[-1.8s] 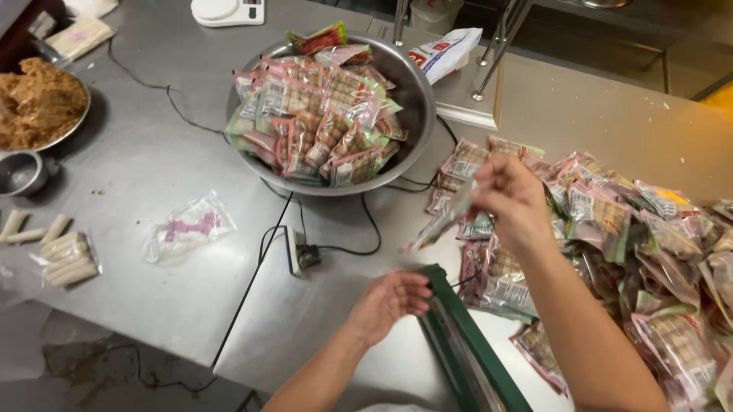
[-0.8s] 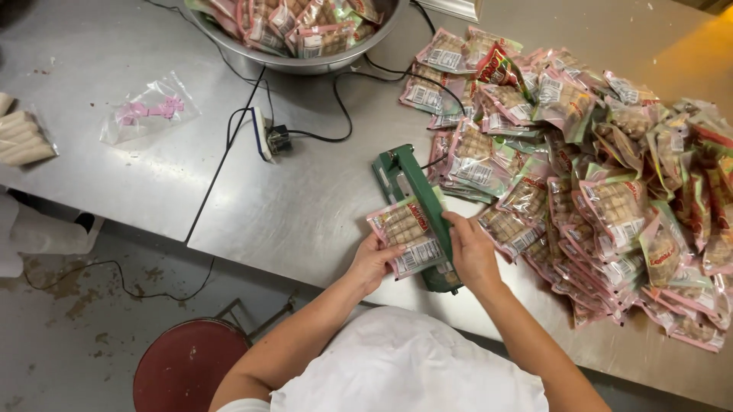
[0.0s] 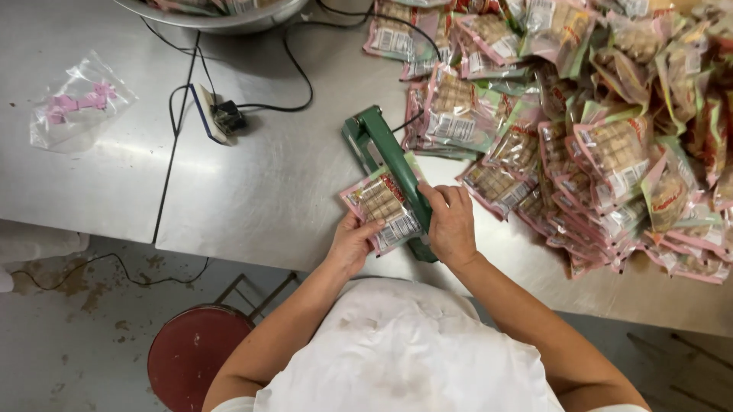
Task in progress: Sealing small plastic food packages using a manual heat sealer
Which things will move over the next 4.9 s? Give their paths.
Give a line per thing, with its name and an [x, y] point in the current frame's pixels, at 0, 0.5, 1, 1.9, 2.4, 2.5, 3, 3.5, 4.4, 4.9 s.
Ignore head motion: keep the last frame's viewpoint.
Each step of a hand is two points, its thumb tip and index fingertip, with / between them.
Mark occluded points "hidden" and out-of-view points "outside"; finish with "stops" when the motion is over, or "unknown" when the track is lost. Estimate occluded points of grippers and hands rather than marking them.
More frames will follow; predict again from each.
green manual heat sealer: [392, 181] [391, 181] [407, 186] [407, 186] [403, 190] [404, 188] [399, 188] [409, 184] [391, 188] [392, 182]
pink and green food packet: [385, 208] [384, 207] [376, 209] [299, 216] stops
pink and green food packet: [460, 112] [460, 112] [460, 112] [474, 179] [367, 221] [375, 222] [388, 211] [391, 211] [384, 212] [383, 209]
left hand: [389, 221]/[378, 201] [389, 219]/[377, 199] [378, 229]/[357, 209] [404, 239]/[405, 211] [358, 232]/[353, 213] [374, 243]/[363, 218] [398, 223]/[388, 200] stops
right hand: [436, 201]/[420, 187] [435, 200]/[419, 188] [484, 156]/[481, 147] [503, 140]/[509, 143] [417, 216]/[428, 183] [426, 215]/[428, 179] [434, 203]/[423, 189] [430, 152]/[435, 152] [438, 207]/[421, 191] [436, 205]/[421, 191]

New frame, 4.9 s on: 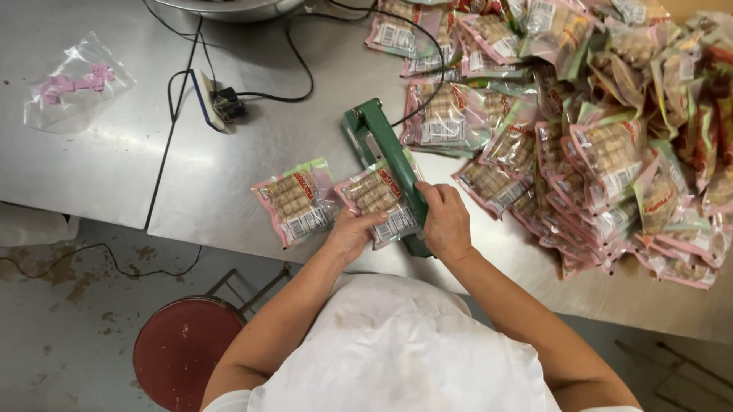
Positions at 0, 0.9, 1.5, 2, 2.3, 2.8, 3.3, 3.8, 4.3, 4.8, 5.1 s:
pink and green food packet: [379, 204] [370, 201] [298, 204] [287, 201] [287, 201] [287, 201] [287, 201] [287, 201] [287, 201] [287, 201] hidden
pink and green food packet: [443, 117] [443, 117] [463, 124] [367, 212] [388, 221] [385, 206] [379, 205] [379, 204] [378, 202] [335, 204] [292, 199]
left hand: [389, 216]/[381, 195] [370, 216]/[354, 194] [312, 212]/[268, 174] [361, 222]/[355, 201] [388, 228]/[384, 211] [398, 215]/[388, 198] [389, 214]/[382, 198] [390, 214]/[383, 201] [390, 208]/[383, 197] [336, 214]/[319, 202] [292, 212]/[232, 191]
right hand: [432, 200]/[418, 185] [456, 158]/[452, 152] [470, 109]/[472, 99] [421, 214]/[425, 186] [443, 162]/[438, 158] [438, 155]/[437, 141] [431, 199]/[424, 187] [433, 199]/[423, 189] [432, 198]/[421, 188] [470, 141]/[489, 142] [461, 139]/[469, 138]

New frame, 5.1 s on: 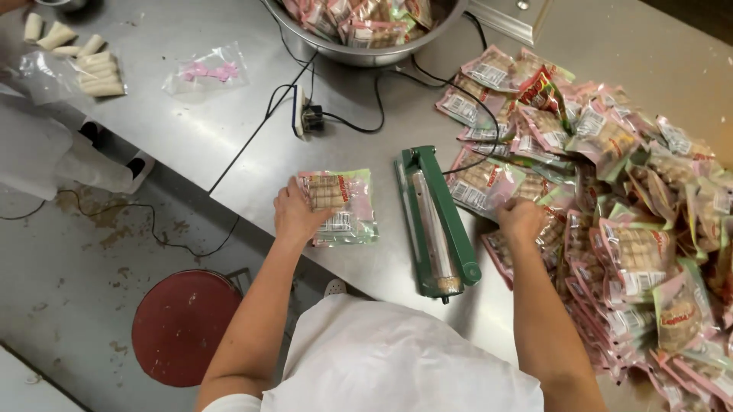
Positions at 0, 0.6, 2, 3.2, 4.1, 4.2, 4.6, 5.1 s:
pink and green food packet: [483, 185] [424, 216] [413, 231] [346, 197] [340, 196] stops
pink and green food packet: [637, 259] [637, 259] [637, 259] [640, 258] [477, 254] [411, 280] [414, 253] [414, 236]
left hand: [335, 214]/[293, 181] [412, 237]/[418, 222] [418, 247]/[415, 234] [347, 212]/[318, 166] [417, 242]/[432, 264] [377, 207]/[440, 247] [408, 253]/[410, 243] [418, 232]/[416, 223]
right hand: [499, 209]/[506, 211] [474, 230]/[483, 219] [462, 233]/[454, 226] [623, 284]/[623, 281] [524, 275]/[533, 271] [481, 261]/[473, 254] [465, 225]/[464, 209] [458, 242]/[462, 231]

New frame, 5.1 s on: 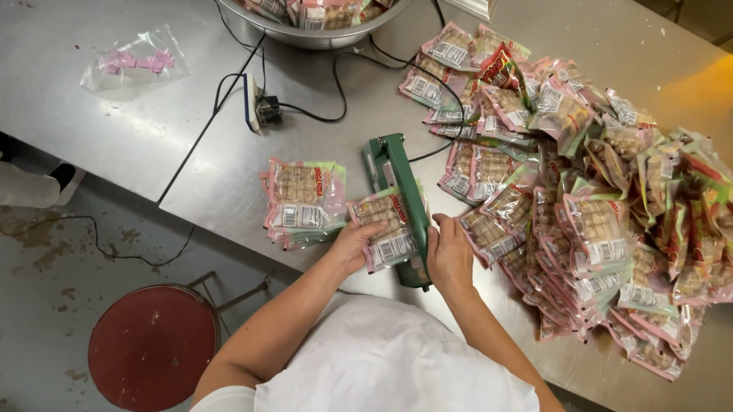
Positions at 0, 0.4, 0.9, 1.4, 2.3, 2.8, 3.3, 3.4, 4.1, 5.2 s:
pink and green food packet: [387, 228] [385, 226] [385, 226] [383, 226] [301, 198] [310, 199] stops
pink and green food packet: hidden hidden hidden hidden hidden hidden [590, 199] [582, 199] [393, 243] [383, 227]
left hand: [392, 223]/[388, 213] [392, 225]/[387, 214] [390, 224]/[386, 212] [389, 230]/[384, 218] [299, 202]/[258, 156] [344, 212]/[337, 184] [402, 259]/[407, 240] [407, 262]/[410, 243] [395, 251]/[391, 235] [393, 229]/[386, 214]
right hand: [432, 229]/[434, 218] [429, 228]/[427, 213] [429, 226]/[426, 211] [429, 225]/[428, 210] [635, 235]/[627, 229] [650, 236]/[651, 240] [624, 209]/[623, 204] [615, 208]/[618, 207] [443, 207]/[441, 197] [435, 225]/[430, 213]

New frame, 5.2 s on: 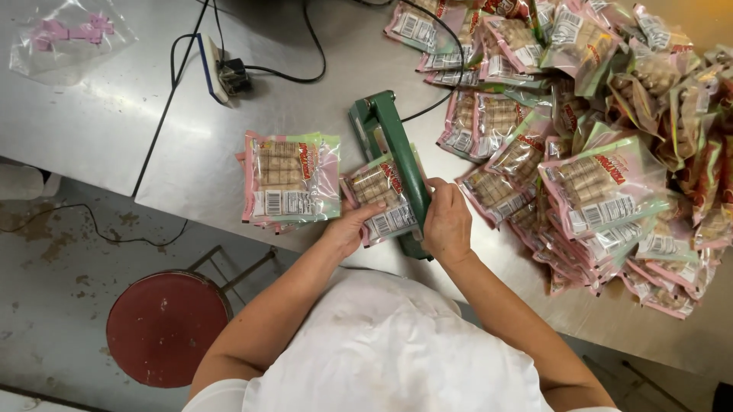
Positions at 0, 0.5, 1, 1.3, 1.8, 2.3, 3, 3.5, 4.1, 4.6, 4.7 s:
green manual heat sealer: [395, 174] [400, 176] [410, 181] [410, 181] [410, 181] [408, 178] [399, 175] [400, 173] [403, 169] [410, 168] [410, 168]
pink and green food packet: [380, 199] [381, 201] [383, 248] [299, 175] [319, 169] [319, 169] [319, 169] [319, 169] [319, 169] [319, 169] hidden
pink and green food packet: [602, 187] [602, 187] [595, 178] [596, 173] [406, 212] [395, 205] [391, 198] [391, 197] [386, 202] [366, 210] [349, 164]
left hand: [391, 202]/[382, 185] [389, 200]/[378, 196] [375, 263]/[377, 245] [293, 190]/[233, 142] [398, 251]/[394, 237] [402, 222]/[397, 204] [398, 213]/[393, 205] [397, 213]/[392, 205] [388, 218]/[384, 210] [376, 246]/[353, 207] [338, 198]/[303, 160]
right hand: [436, 196]/[429, 182] [435, 195]/[430, 180] [641, 182]/[653, 187] [642, 171]/[654, 175] [459, 223]/[464, 221] [436, 182]/[432, 161] [435, 194]/[421, 177] [435, 193]/[421, 176] [454, 185]/[434, 174] [379, 237]/[383, 210] [355, 197]/[358, 168]

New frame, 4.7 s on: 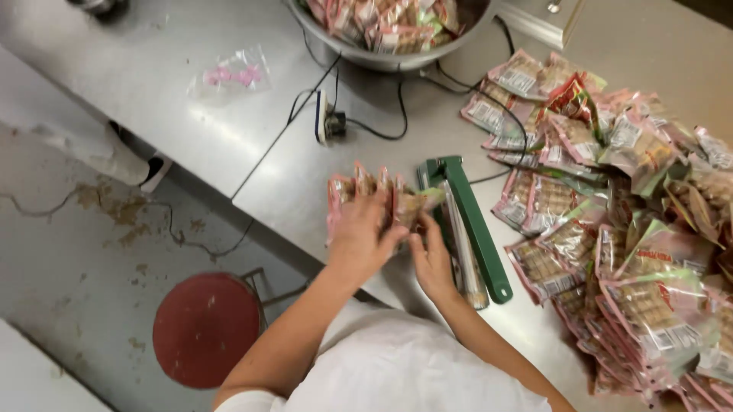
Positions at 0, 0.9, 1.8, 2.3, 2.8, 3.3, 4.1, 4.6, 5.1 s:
green manual heat sealer: [466, 231] [466, 231] [466, 231] [466, 231] [466, 231] [466, 231] [458, 228] [450, 229] [448, 225]
pink and green food packet: [412, 206] [438, 92] outside outside outside hidden hidden hidden hidden
stack of pink and green food packets: [372, 204] [383, 72] outside outside outside hidden hidden hidden hidden
pink and green food packet: hidden hidden hidden hidden outside [646, 269] [437, 243] [434, 240] [435, 237]
left hand: [399, 230]/[377, 193] [359, 85]/[355, 60] outside [412, 80]/[420, 66] [400, 199]/[403, 187] [467, 298]/[476, 302] [442, 250]/[438, 236] stops
right hand: [413, 233]/[420, 211] [415, 89]/[434, 75] outside [609, 176]/[606, 163] outside [682, 270]/[683, 273] [487, 237]/[481, 223] [485, 246]/[476, 232] [486, 245]/[476, 230]

